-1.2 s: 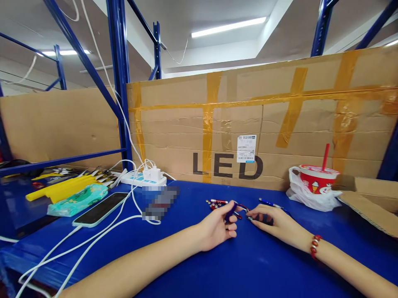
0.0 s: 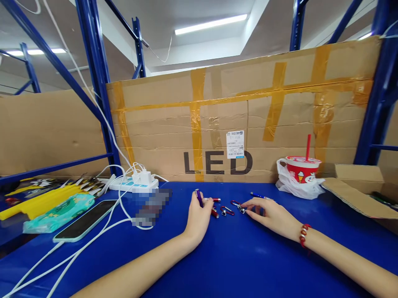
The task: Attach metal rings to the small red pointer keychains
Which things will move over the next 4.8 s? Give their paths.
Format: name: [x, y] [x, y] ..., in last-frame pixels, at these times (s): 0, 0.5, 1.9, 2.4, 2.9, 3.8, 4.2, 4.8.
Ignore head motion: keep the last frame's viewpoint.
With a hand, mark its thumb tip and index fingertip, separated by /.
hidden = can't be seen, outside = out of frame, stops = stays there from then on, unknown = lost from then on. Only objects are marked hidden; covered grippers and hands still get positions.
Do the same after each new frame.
small blue pointer barrel: [200, 199] [217, 205] [217, 205] [221, 208] [217, 208] [210, 204] [209, 203] [212, 210]
left hand: [211, 197]/[204, 200] [220, 218]/[215, 213] [218, 218]/[216, 213] [230, 229]/[224, 218] [229, 229]/[222, 213] [221, 216]/[214, 209] [221, 199]/[214, 208] [223, 205]/[210, 216]
right hand: [247, 211]/[241, 209] [244, 209]/[240, 205] [244, 211]/[238, 211] [241, 218]/[238, 217] [230, 224]/[228, 225] [223, 220]/[222, 222] [226, 222]/[226, 221] [228, 227]/[224, 225]

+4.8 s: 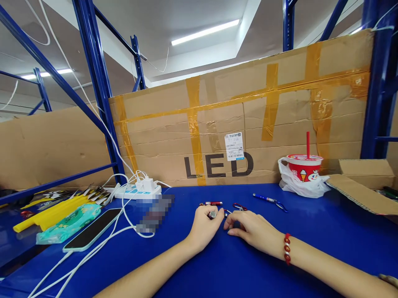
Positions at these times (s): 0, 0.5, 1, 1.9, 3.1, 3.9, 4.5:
small blue pointer barrel: [212, 214] [211, 215] [215, 217] [216, 219] [229, 244] [219, 227] [209, 224]
left hand: [223, 209]/[210, 221] [222, 213]/[210, 220] [222, 218]/[221, 227] [218, 226]/[224, 229] [236, 244]/[231, 251] [231, 222]/[226, 243] [213, 205]/[215, 218]
right hand: [230, 231]/[226, 230] [230, 202]/[226, 202] [223, 218]/[219, 217] [223, 224]/[220, 226] [220, 227]/[210, 208] [221, 228]/[221, 227] [223, 229]/[222, 232]

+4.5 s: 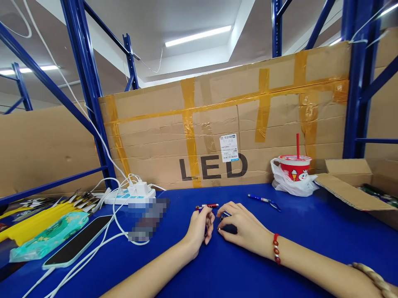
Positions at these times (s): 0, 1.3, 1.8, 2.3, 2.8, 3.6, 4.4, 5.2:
small blue pointer barrel: [206, 228] [194, 204] [200, 208] [198, 211] [198, 213] [195, 209] [194, 206] [219, 230]
left hand: [211, 208]/[213, 222] [203, 195]/[203, 210] [201, 208]/[206, 204] [195, 213]/[200, 204] [194, 213]/[198, 210] [193, 209]/[196, 201] [197, 205]/[198, 206] [223, 229]/[225, 233]
right hand: [221, 232]/[220, 235] [225, 210]/[221, 204] [227, 214]/[221, 213] [227, 216]/[220, 215] [225, 215]/[220, 215] [224, 216]/[220, 216] [223, 215]/[218, 213] [224, 205]/[243, 222]

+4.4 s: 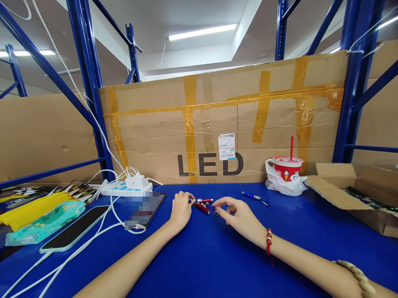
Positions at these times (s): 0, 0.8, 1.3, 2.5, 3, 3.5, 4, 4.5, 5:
small blue pointer barrel: [190, 200] [213, 223] [214, 219] [217, 219] [216, 213] [216, 216] hidden hidden hidden
left hand: [193, 200]/[194, 200] [217, 222]/[218, 226] [219, 217]/[218, 216] [218, 216]/[216, 217] [217, 211]/[217, 213] [216, 212]/[217, 210] [213, 209]/[217, 205] [214, 222]/[219, 219] [202, 197]/[204, 197]
right hand: [218, 209]/[213, 208] [219, 199]/[236, 215] [219, 200]/[232, 213] [220, 207]/[227, 206] unknown

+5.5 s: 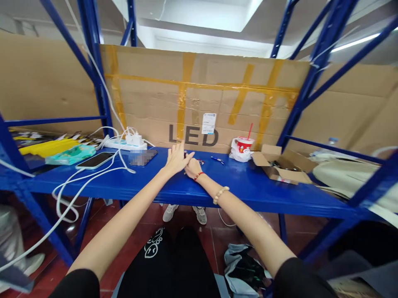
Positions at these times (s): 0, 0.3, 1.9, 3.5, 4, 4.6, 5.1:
small blue pointer barrel: hidden [187, 153] [192, 154] [196, 153] [191, 154] [185, 153] [182, 157]
left hand: [194, 153]/[185, 140] [198, 222]/[201, 214] [178, 252]/[176, 241] unknown
right hand: [184, 161]/[183, 158] [185, 153]/[187, 155] [189, 154]/[191, 157] [193, 152]/[192, 159] [187, 154]/[192, 162] [181, 155]/[188, 163] [181, 160]/[180, 163]

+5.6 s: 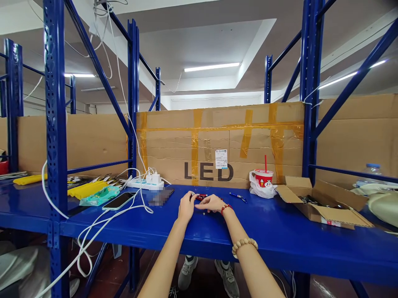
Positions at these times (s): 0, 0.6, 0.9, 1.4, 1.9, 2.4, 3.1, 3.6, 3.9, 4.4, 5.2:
right hand: [197, 209]/[200, 209] [199, 209]/[199, 205] [196, 206]/[197, 206] [197, 207]/[198, 207] [199, 203]/[200, 203] [197, 197]/[197, 197] [213, 195]/[212, 195] [209, 202]/[206, 201] [207, 204]/[206, 201] [207, 199]/[207, 201] [204, 202]/[203, 202]

